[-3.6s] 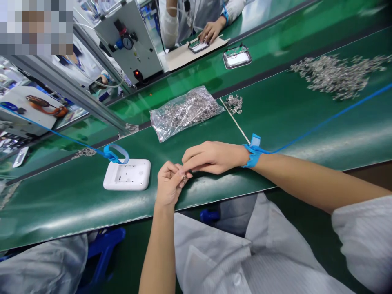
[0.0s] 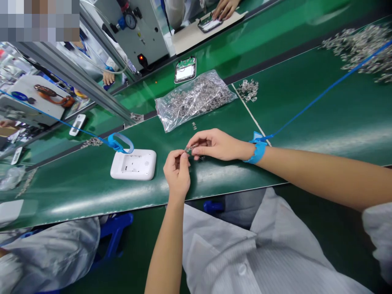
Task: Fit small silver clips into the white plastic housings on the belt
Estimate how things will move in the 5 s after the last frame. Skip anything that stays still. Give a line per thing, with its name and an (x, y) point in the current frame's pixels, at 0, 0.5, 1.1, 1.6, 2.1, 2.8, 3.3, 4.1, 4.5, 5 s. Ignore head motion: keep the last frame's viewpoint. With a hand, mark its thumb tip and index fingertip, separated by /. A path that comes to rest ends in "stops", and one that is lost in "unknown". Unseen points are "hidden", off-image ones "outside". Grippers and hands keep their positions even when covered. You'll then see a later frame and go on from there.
left hand: (185, 154)/(186, 154) (186, 155)/(189, 154) (192, 155)/(187, 149) (190, 156)/(186, 151) (189, 155)/(185, 151) (187, 156)/(188, 153) stops
right hand: (192, 153)/(189, 149) (194, 148)/(194, 147) (192, 152)/(192, 148) (191, 151)/(195, 151) (192, 152)/(194, 148) (191, 152)/(195, 149) (191, 153)/(195, 150) (194, 156)/(196, 145) (192, 153)/(195, 146) (193, 152)/(195, 148)

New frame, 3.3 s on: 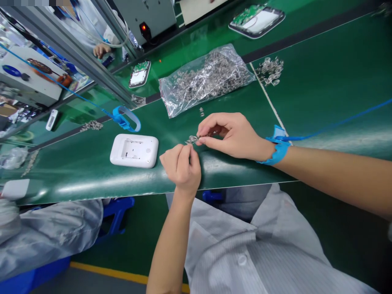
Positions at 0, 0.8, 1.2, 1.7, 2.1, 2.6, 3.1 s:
tangled bunch of small silver clips: (193, 140) (197, 142) (195, 140) (196, 140) (196, 144) (201, 147) (197, 137)
right hand: (198, 142)/(203, 139) (200, 145)/(205, 133) (199, 142)/(203, 133) (200, 141)/(202, 137) (198, 147)/(198, 142) (199, 154)/(195, 144) (196, 140)/(201, 132)

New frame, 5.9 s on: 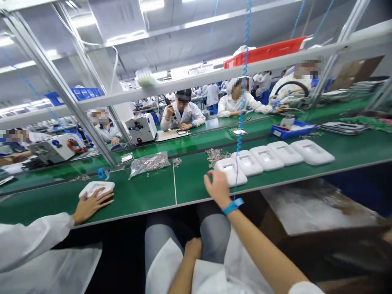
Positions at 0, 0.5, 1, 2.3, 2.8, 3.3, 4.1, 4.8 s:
white plastic housing: (231, 171) (202, 179) (183, 174) (171, 175) stops
left hand: (110, 192)/(122, 191) (205, 205)/(201, 192) (181, 186)/(181, 180) (170, 183)/(170, 181) stops
right hand: (205, 178)/(207, 178) (196, 182)/(195, 181) unknown

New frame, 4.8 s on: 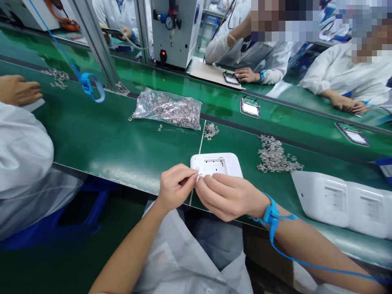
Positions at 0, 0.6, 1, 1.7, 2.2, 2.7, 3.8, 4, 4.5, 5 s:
white plastic housing: (216, 168) (216, 168) (216, 168) (216, 168) (214, 172) (215, 171) (217, 172) (219, 175) (150, 148) (145, 144)
white plastic housing: (323, 198) (323, 198) (323, 198) (323, 198) (323, 198) (323, 198) (323, 198) (323, 198) (326, 195) (265, 204)
small silver clips: (198, 175) (190, 175) (193, 175) (196, 175) (216, 162) (214, 161) hidden hidden hidden hidden
left hand: (196, 175)/(201, 176) (187, 173)/(191, 174) (190, 175)/(194, 175) (193, 176)/(194, 178) (200, 180)/(203, 184) (208, 185)/(212, 189) (211, 177)/(211, 184) (211, 182)/(209, 187) (146, 160)/(147, 160) (201, 180)/(196, 176)
right hand: (200, 196)/(194, 199) (188, 181)/(190, 179) (198, 182)/(193, 186) (201, 182)/(193, 178) (222, 160)/(217, 163) (218, 158)/(218, 160) (219, 161)/(216, 168) (250, 156)/(244, 160) (298, 194)/(325, 190) (250, 197)/(254, 186)

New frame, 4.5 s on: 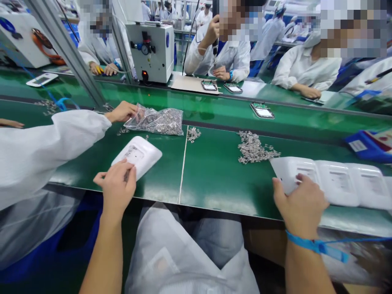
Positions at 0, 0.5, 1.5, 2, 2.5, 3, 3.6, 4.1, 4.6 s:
white plastic housing: (296, 176) (241, 191) (218, 177) (229, 182) (227, 185) (227, 185) (222, 182) (216, 185) (216, 184)
small silver clip: hidden hidden (247, 181) (237, 174) (237, 175) (263, 200) (223, 177) (214, 175) hidden
left hand: (133, 169)/(135, 169) (181, 179)/(178, 176) (234, 195)/(225, 185) (232, 205)/(233, 199) (195, 206)/(192, 216) (196, 208)/(225, 199) (245, 217)/(230, 193) (234, 211)/(218, 195) (236, 207)/(219, 193)
right hand: (274, 179)/(295, 171) (228, 187)/(230, 177) (258, 188)/(246, 186) (241, 177)/(235, 179) (243, 175)/(237, 178) (263, 202)/(266, 202) (228, 175)/(224, 180) (217, 172)/(217, 178) (218, 174)/(217, 179)

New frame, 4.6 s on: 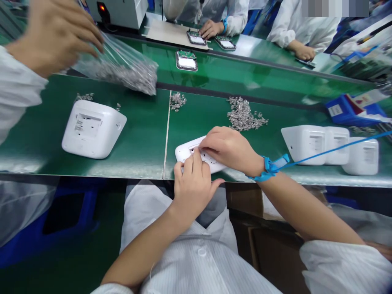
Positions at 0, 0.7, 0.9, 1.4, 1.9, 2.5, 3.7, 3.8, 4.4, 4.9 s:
white plastic housing: (201, 156) (175, 149) (147, 138) (109, 134) (93, 138) stops
white plastic housing: (305, 145) (280, 154) (273, 157) (254, 164) (199, 156) (198, 144) stops
small cluster of silver clips: hidden hidden hidden hidden hidden hidden (273, 89) (276, 91) (276, 129) hidden
left hand: (220, 177)/(204, 165) (184, 171)/(177, 150) (162, 154)/(146, 138) (125, 135)/(103, 137) (209, 180)/(202, 158) (205, 161)/(198, 145) (200, 154)/(197, 144) stops

